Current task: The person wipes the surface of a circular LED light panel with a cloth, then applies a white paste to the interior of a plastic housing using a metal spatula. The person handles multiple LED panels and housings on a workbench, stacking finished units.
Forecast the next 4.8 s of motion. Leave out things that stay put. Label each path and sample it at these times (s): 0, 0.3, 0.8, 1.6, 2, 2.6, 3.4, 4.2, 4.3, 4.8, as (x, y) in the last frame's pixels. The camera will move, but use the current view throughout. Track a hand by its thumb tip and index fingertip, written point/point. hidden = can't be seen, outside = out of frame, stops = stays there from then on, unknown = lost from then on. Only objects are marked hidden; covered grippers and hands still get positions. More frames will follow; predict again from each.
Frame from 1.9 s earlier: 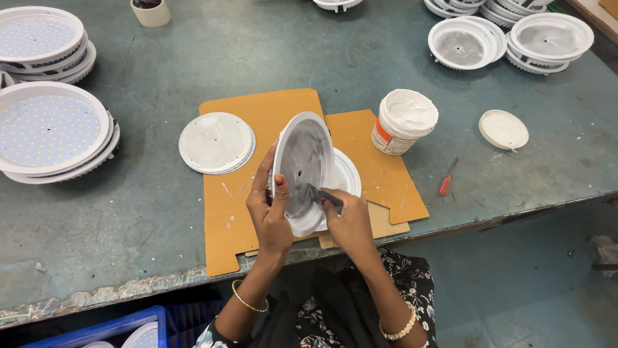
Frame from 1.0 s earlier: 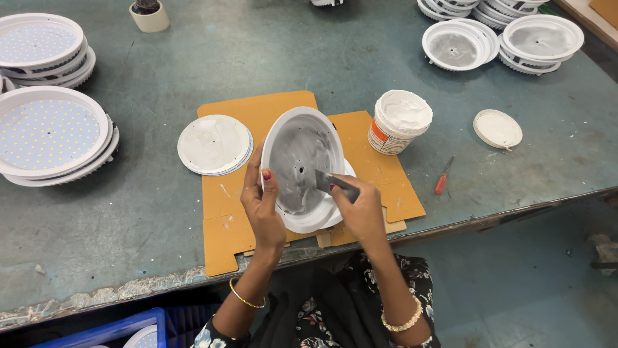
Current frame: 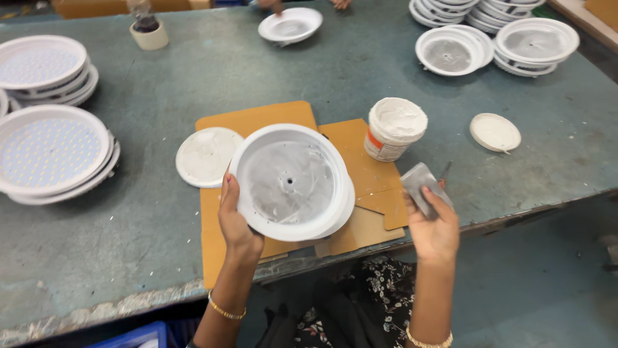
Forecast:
white round plastic housing: (289, 182) (380, 208) (484, 112) (525, 91) (541, 93) (533, 89) stops
white round plastic housing: (346, 205) (346, 205) (346, 205) (346, 205) (346, 205) (346, 205) (301, 191) (294, 179) stops
metal spatula: (424, 188) (558, 237) outside hidden hidden outside (497, 179) (385, 109) (384, 111) (391, 106)
left hand: (232, 177)/(242, 160) (337, 196)/(350, 191) (447, 108)/(463, 103) (535, 69)/(518, 88) (567, 93)/(544, 94) outside (283, 156)/(276, 159) (282, 157)/(289, 156) stops
right hand: (428, 193)/(430, 182) (564, 243)/(569, 236) outside outside unknown

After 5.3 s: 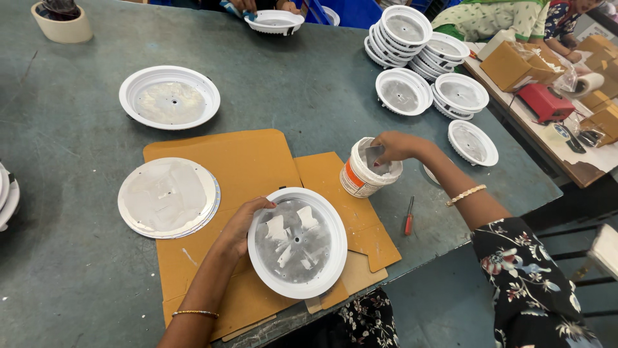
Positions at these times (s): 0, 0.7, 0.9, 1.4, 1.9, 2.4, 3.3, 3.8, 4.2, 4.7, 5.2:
white round plastic housing: (297, 242) (295, 242) (296, 243) (296, 241) (295, 242) (294, 243) (298, 225) (309, 228) (307, 224) (307, 224) (310, 230)
metal spatula: (376, 158) (387, 146) (393, 155) (391, 154) (399, 156) (395, 165) (310, 227) (335, 201) (296, 226) (315, 242) (321, 258)
left hand: (270, 204)/(276, 205) (271, 202)/(281, 206) (271, 202)/(281, 207) (271, 203)/(281, 207) (273, 203)/(281, 206) (272, 201)/(280, 202) (273, 211)/(268, 193) (295, 212)/(285, 199) (284, 205)/(279, 196) (281, 203)/(276, 198) (293, 216)/(282, 207)
right hand: (378, 166)/(373, 152) (391, 148)/(390, 134) (397, 155)/(392, 148) (388, 153)/(386, 142) (397, 153)/(393, 141) (400, 164)/(396, 155) (326, 242)/(321, 224) (330, 201)/(328, 204) (307, 234)/(292, 213) (338, 249)/(316, 238) (323, 262)/(318, 250)

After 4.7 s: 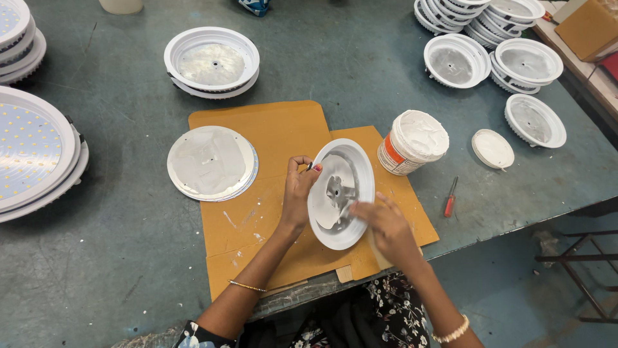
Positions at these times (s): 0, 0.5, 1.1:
metal spatula: (350, 210) (355, 226) (360, 201)
left hand: (317, 169)/(312, 165) (329, 182)/(319, 173) (324, 181)/(315, 172)
right hand: (373, 218)/(351, 206) (356, 230)/(352, 218) (365, 207)/(354, 192)

